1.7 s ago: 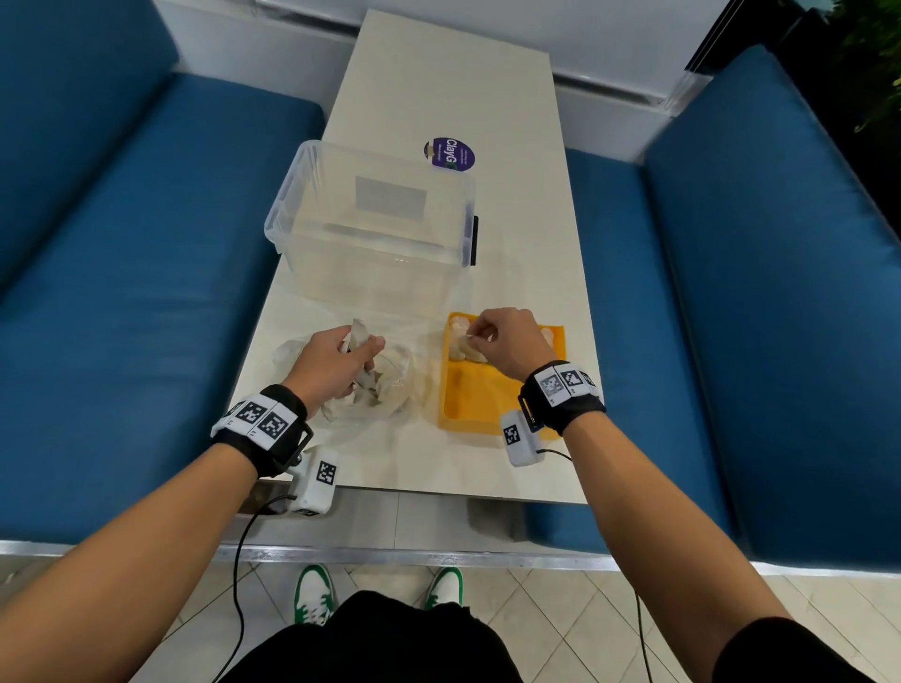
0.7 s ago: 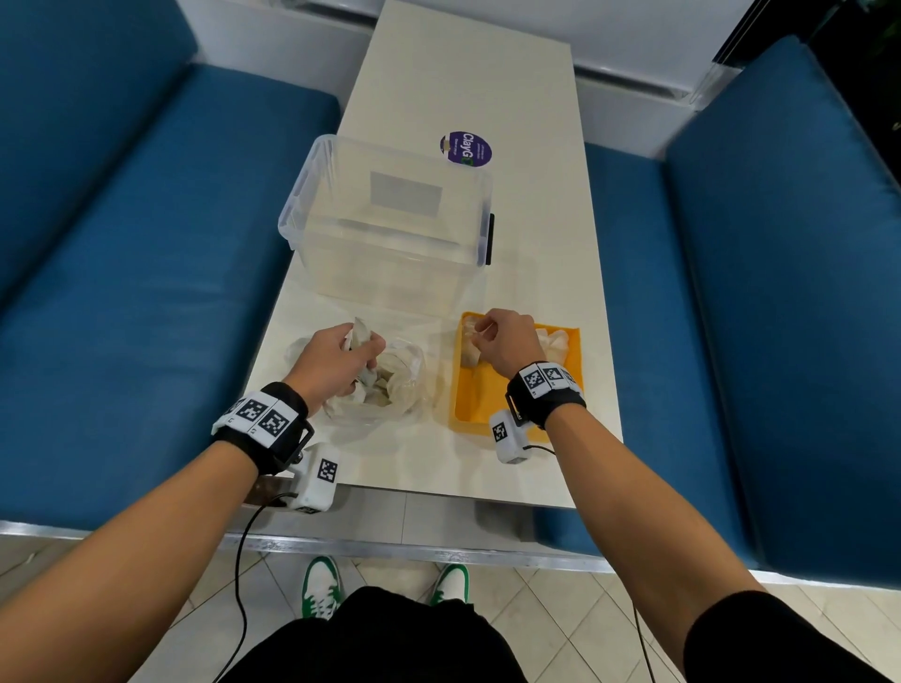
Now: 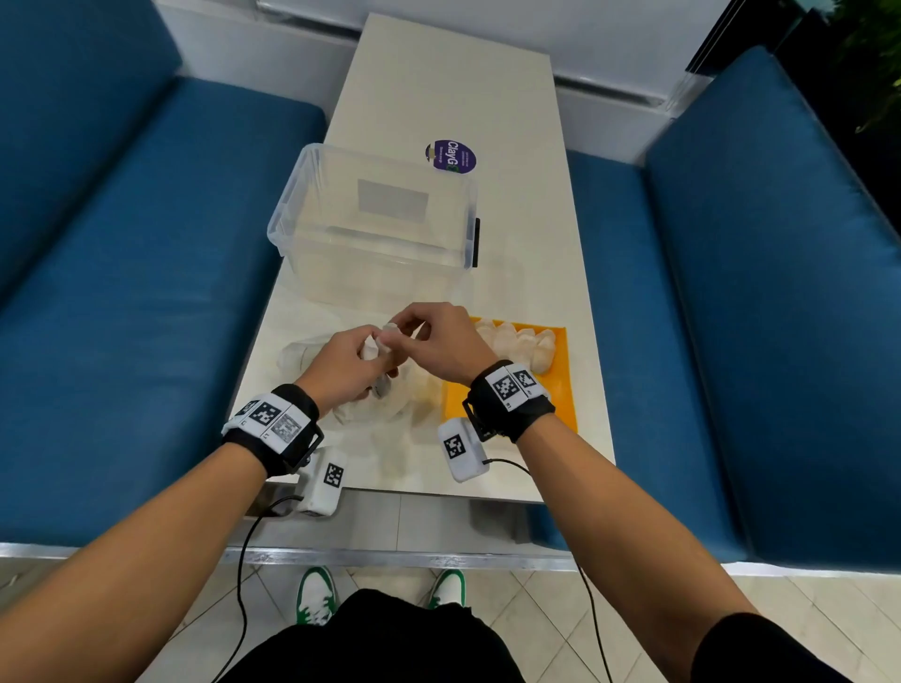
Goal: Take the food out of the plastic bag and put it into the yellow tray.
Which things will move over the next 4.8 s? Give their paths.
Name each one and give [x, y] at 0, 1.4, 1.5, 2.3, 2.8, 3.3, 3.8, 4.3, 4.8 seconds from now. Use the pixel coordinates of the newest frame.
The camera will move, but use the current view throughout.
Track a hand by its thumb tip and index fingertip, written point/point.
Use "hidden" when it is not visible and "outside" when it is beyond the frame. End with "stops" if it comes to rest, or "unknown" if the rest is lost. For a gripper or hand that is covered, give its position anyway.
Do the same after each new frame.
pale food piece: [386, 335] [478, 364] [479, 361] stops
pale food piece: hidden hidden hidden [346, 340] [371, 344] [389, 337] [443, 327] [503, 368] [501, 359]
left hand: [406, 344]/[397, 350] [374, 337]/[381, 346] [370, 336]/[380, 344] [366, 360]/[372, 343] [389, 362]/[389, 344] [398, 347]/[396, 361] [381, 360]/[390, 355] [363, 362]/[384, 359] [366, 357]/[383, 353]
right hand: [385, 332]/[393, 332] [485, 350]/[482, 349] [486, 345]/[483, 345] [487, 329]/[487, 323] [373, 344]/[381, 344] [400, 322]/[399, 322] [457, 311]/[455, 310] [508, 355]/[506, 356] [518, 343]/[511, 341]

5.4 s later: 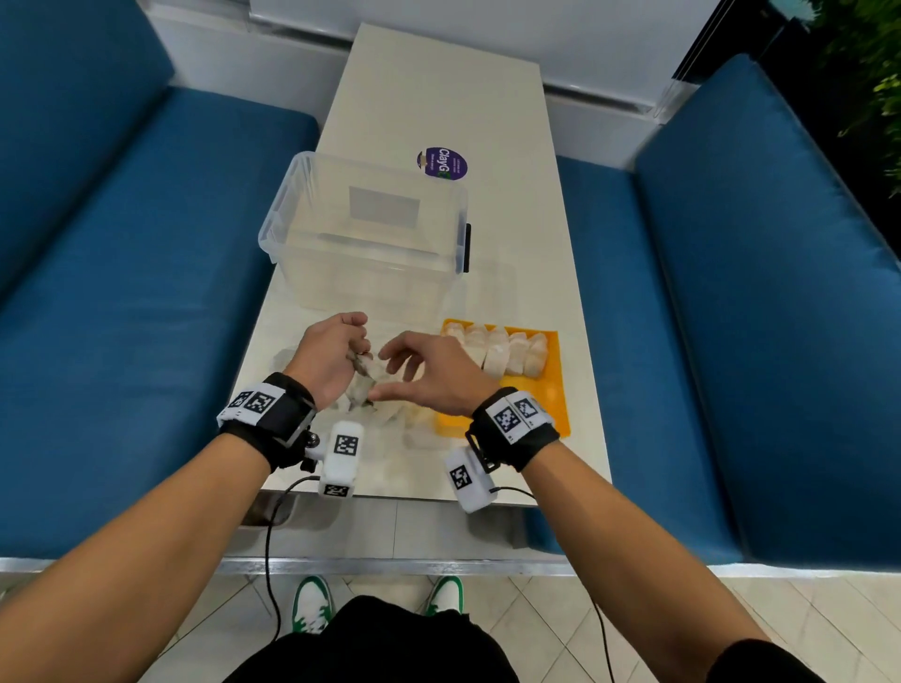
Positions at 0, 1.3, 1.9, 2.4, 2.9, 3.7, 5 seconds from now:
pale food piece: hidden [401, 354] [521, 377] [517, 374] [515, 368] stops
pale food piece: hidden hidden hidden hidden hidden [388, 360] [528, 368]
left hand: [356, 350]/[366, 326] [396, 356]/[395, 358] [359, 380]/[385, 366] [355, 375]/[377, 360] [354, 376]/[374, 358] [399, 377]/[383, 334] [366, 368]/[375, 364]
right hand: [373, 391]/[386, 362] [414, 332]/[411, 336] [521, 364]/[519, 366] [525, 348]/[522, 353] [526, 341]/[521, 347] [394, 355]/[404, 356] [523, 363]/[522, 361]

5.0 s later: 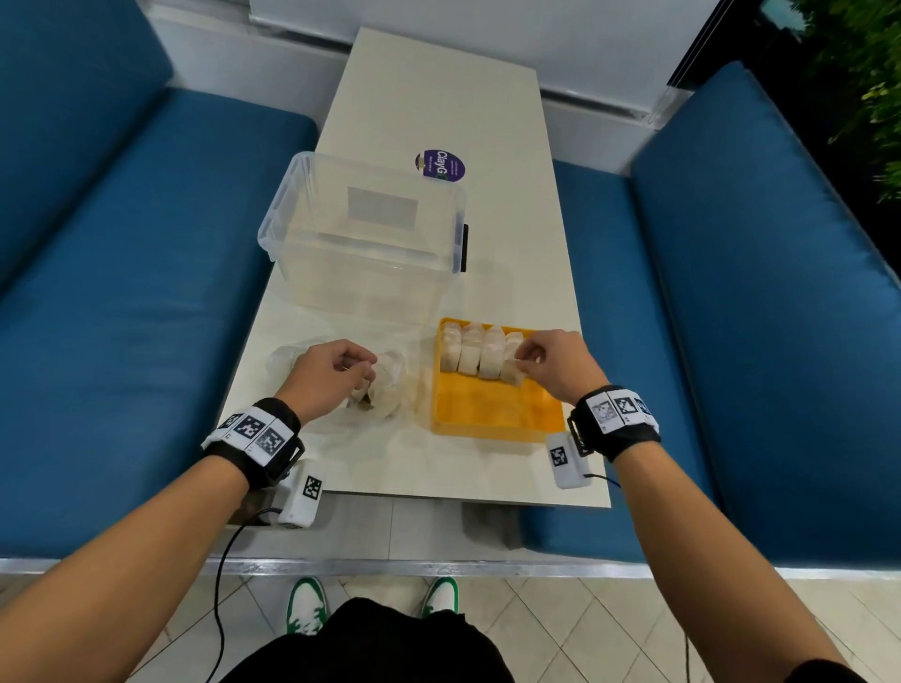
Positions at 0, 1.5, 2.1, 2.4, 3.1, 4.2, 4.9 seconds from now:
bunch of pale food pieces: hidden hidden hidden [371, 392] [372, 381] [362, 377] [362, 375]
left hand: [364, 365]/[373, 362] [365, 399]/[351, 370] [365, 398]/[372, 395] [349, 381]/[357, 375] [356, 379]/[365, 380] [371, 353]/[397, 359] [376, 331]/[394, 356]
right hand: [519, 361]/[518, 360] [383, 368]/[378, 362] [383, 395]/[382, 388] [391, 390]/[388, 381] [394, 390]/[391, 382] [389, 370]/[380, 342] [377, 358]/[385, 356]

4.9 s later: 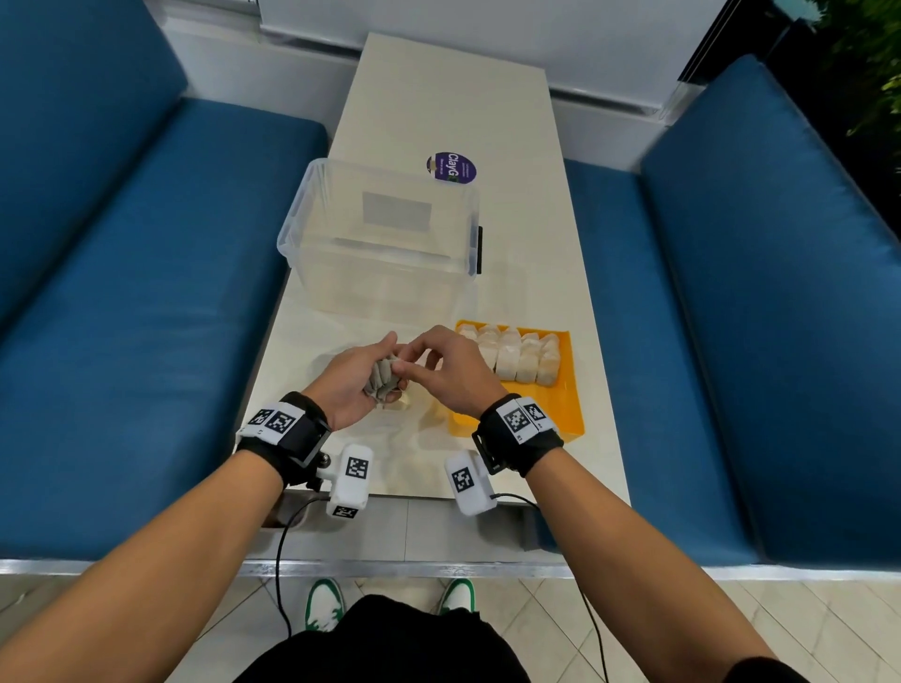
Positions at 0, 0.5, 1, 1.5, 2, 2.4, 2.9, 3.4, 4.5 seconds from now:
pale food piece: hidden [416, 348] [416, 357] [420, 353] [493, 342] [501, 366] [484, 371] [468, 375] hidden
bunch of pale food pieces: [381, 379] [378, 372] [381, 359] [389, 359] [385, 365] [380, 369] [379, 370] [370, 367] [382, 367]
left hand: [395, 335]/[413, 359] [409, 342]/[408, 347] [415, 353]/[407, 351] [426, 364]/[416, 359] [414, 366]/[415, 366] [405, 366]/[407, 368] [404, 364]/[405, 368] [393, 361]/[393, 366] [408, 361]/[402, 351]
right hand: [397, 362]/[405, 360] [434, 339]/[430, 324] [418, 340]/[420, 344] [425, 336]/[424, 339] [501, 326]/[498, 327] [510, 352]/[505, 357] [529, 371]/[523, 369] [474, 362]/[470, 361] [403, 355]/[407, 356]

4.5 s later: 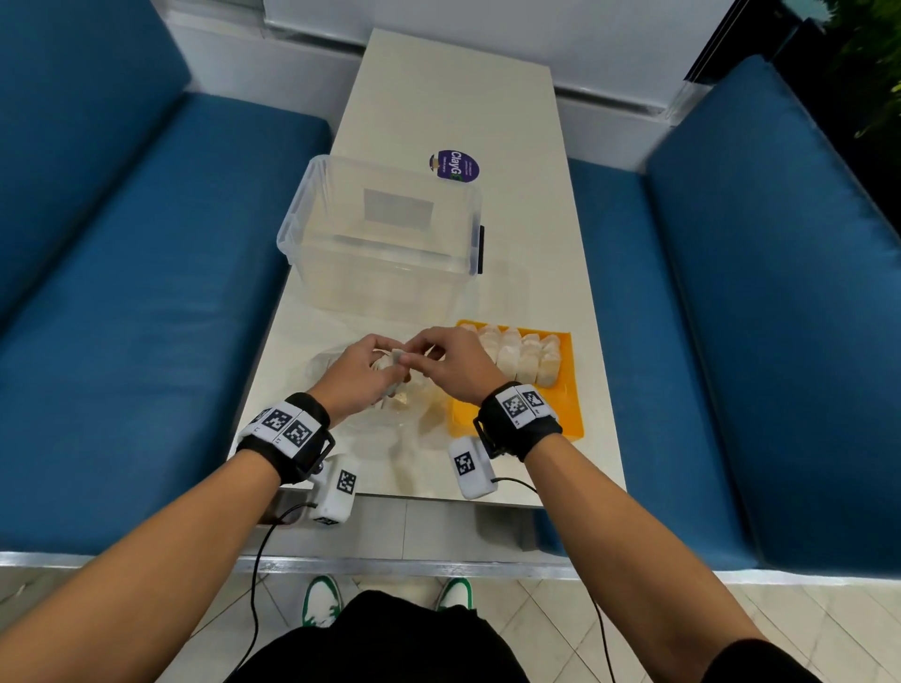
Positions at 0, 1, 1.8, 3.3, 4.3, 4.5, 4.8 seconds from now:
pale food piece: [396, 358] [406, 344] [466, 344] [485, 367] hidden hidden hidden
bunch of pale food pieces: [380, 366] [370, 356] [374, 368] [363, 365] [373, 384] stops
left hand: [407, 361]/[401, 350] [398, 348]/[391, 348] [398, 360]/[402, 360] [382, 368]/[384, 353] [397, 359]/[403, 348] [397, 356]/[401, 349] [395, 352]/[396, 358]
right hand: [402, 354]/[405, 356] [407, 350]/[413, 346] [474, 330]/[474, 333] [497, 342]/[497, 334] [424, 344]/[421, 350] [421, 351]/[418, 357] [403, 358]/[407, 347]

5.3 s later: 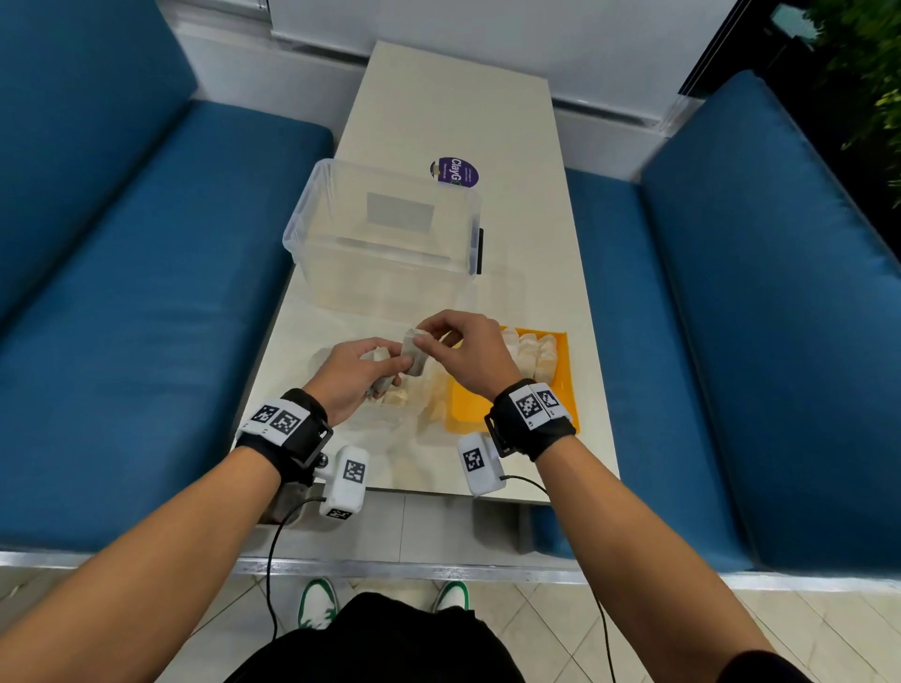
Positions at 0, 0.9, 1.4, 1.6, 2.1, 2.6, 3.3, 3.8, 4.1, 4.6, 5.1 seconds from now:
pale food piece: [415, 352] [501, 379] [502, 372] [503, 371] [503, 370] hidden hidden [503, 374] [503, 374] [503, 374] hidden
pale food piece: hidden hidden hidden hidden hidden [397, 356] [414, 351] [523, 379] [523, 387] [523, 376] hidden
left hand: [409, 362]/[408, 356] [394, 360]/[393, 361] [391, 369]/[395, 360] [388, 372]/[394, 362] [382, 381]/[392, 359] [418, 380]/[402, 344] [414, 361]/[412, 360] [382, 347]/[391, 363] [380, 347]/[390, 362] [372, 371]/[385, 359] [398, 366]/[405, 349]
right hand: [420, 333]/[422, 333] [509, 367]/[505, 367] [513, 357]/[506, 357] [518, 355]/[510, 356] [515, 349]/[510, 341] [402, 352]/[409, 352] [423, 330]/[423, 331] [521, 374]/[521, 371] [528, 371]/[527, 370] [529, 359]/[526, 355] [461, 343]/[455, 337]

